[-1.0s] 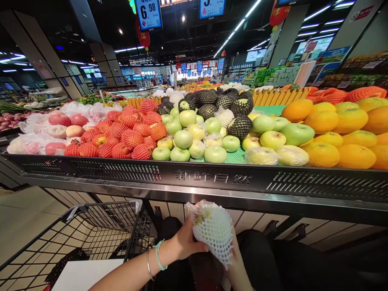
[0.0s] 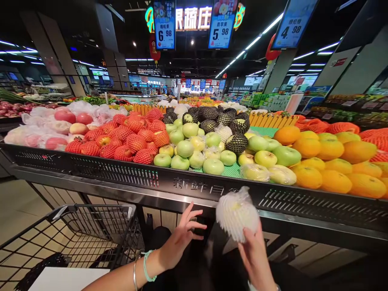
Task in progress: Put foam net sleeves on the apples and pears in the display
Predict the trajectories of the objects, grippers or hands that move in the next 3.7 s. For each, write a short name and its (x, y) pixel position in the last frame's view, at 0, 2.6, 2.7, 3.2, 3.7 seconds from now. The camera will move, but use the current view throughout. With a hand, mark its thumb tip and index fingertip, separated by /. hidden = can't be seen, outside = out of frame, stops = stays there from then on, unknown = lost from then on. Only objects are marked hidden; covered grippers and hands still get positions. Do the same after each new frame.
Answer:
pear in white foam net: (237, 215) (237, 166) stops
black foam net sleeve: hidden (57, 234) (94, 198) (205, 231) (205, 239)
left hand: (190, 227)/(194, 202) (46, 238)/(47, 241) (83, 199)/(85, 196) (193, 220)/(191, 222) (196, 239)/(202, 234)
right hand: (241, 221)/(246, 204) (200, 254)/(197, 254) (202, 252)/(198, 252) (228, 242)/(234, 225) (218, 248)/(213, 243)

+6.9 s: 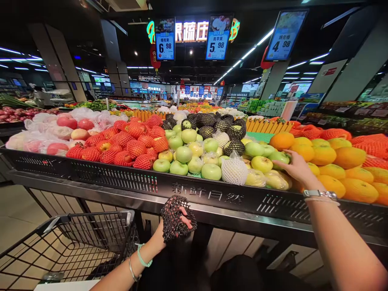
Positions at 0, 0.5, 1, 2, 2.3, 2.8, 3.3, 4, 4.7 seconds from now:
black foam net sleeve: (176, 217) (182, 225) (188, 232) (182, 225) (191, 228) (192, 227) (213, 231) (194, 239) (190, 240)
green apple: (279, 159) (287, 179) (203, 226) (189, 223) (193, 225) (194, 226) (215, 229) (195, 239) (191, 239)
right hand: (272, 159)/(280, 154) (284, 183)/(291, 175) (200, 233)/(206, 213) (198, 239)/(198, 241) (212, 232)/(210, 236) (200, 238)/(199, 223) (216, 243)/(226, 226) (203, 245)/(199, 231) (195, 259)/(195, 231)

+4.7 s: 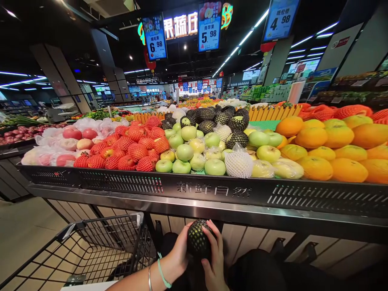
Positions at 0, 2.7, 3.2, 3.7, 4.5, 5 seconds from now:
black foam net sleeve: (199, 238) (295, 146) stops
green apple: (199, 238) (295, 146) stops
black foam net sleeve: hidden hidden (223, 256) (218, 247) (215, 241) (205, 221)
right hand: (205, 258)/(203, 229) (223, 239)/(216, 242) (236, 254)/(227, 248) unknown

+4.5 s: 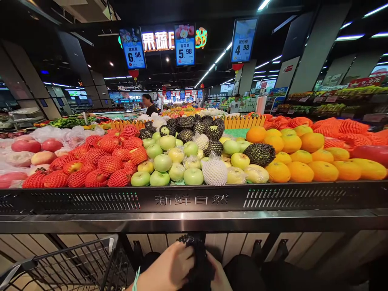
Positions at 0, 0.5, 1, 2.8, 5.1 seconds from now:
black foam net sleeve: (196, 257) (185, 237) (188, 239) (176, 242) (195, 241)
green apple: (231, 147) (231, 147) (228, 146) (189, 240) (196, 240)
left hand: (193, 277)/(191, 270) (174, 259)/(180, 259) (187, 252)/(199, 260) (193, 264)/(191, 239) (196, 275)/(201, 245)
right hand: (198, 265)/(198, 252) (230, 153)/(234, 142) (225, 151)/(229, 142) (196, 262)/(197, 259) (208, 253)/(193, 245)

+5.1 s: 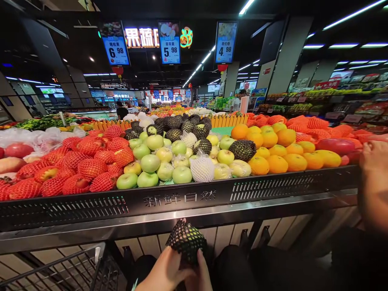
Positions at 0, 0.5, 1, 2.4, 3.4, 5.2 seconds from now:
black foam net sleeve: (186, 240) (192, 251) (181, 249) (174, 123) hidden (186, 144)
green apple: (187, 238) (196, 241) (183, 243) (174, 123) hidden (186, 144)
left hand: (188, 273)/(192, 243) (184, 275)/(172, 218) (179, 267)/(181, 231) (176, 237)/(175, 225) outside unknown
right hand: (198, 250)/(184, 244) (198, 261)/(199, 234) unknown

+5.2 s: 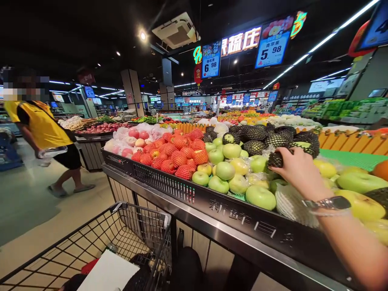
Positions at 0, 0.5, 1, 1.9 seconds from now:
black foam net sleeve: (278, 160) (278, 174) stops
green apple: (278, 160) (278, 174) stops
black foam net sleeve: hidden (59, 269) (129, 222) (242, 234)

